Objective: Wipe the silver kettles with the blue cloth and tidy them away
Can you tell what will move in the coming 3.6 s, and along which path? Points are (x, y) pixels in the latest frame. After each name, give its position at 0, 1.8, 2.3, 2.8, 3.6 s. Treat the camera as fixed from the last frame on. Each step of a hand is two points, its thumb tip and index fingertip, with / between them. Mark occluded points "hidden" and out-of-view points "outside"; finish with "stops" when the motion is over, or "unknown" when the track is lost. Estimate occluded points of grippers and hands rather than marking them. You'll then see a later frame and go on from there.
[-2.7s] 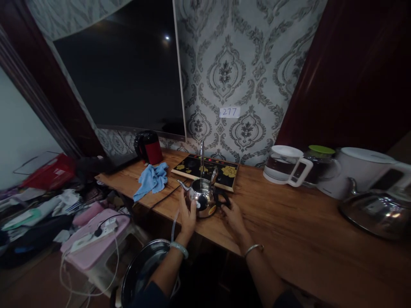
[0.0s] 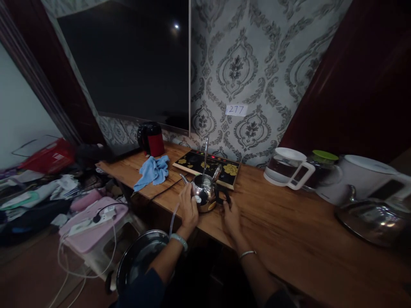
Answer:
left hand: (194, 198)/(191, 184) (201, 203)/(192, 185) stops

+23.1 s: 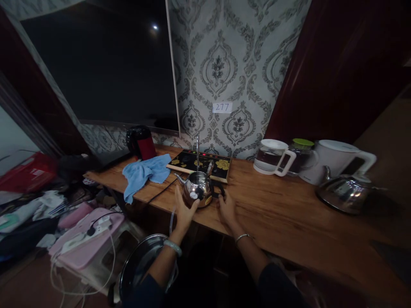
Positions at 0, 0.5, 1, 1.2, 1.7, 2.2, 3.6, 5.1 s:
blue cloth: (145, 173) (145, 173) (145, 173) (145, 173) (145, 173) (145, 173) hidden (247, 194)
right hand: (220, 194)/(217, 189) (219, 194)/(217, 189) (219, 195)/(216, 189) (219, 194)/(216, 190) (219, 195)/(218, 189) (220, 197)/(219, 191) (219, 199)/(220, 190) (267, 187)/(259, 180)

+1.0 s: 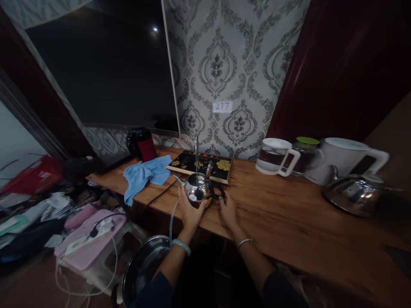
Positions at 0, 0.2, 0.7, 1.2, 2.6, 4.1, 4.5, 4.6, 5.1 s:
blue cloth: (146, 175) (146, 175) (146, 175) (146, 175) hidden (246, 197) (234, 199) (236, 200) (255, 200)
right hand: (219, 196)/(216, 191) (219, 196)/(216, 191) (219, 197)/(218, 190) (220, 199)/(219, 192) (219, 201)/(220, 192) (268, 189)/(259, 182) (236, 209)/(240, 191) (227, 212)/(229, 195) (257, 205)/(257, 193)

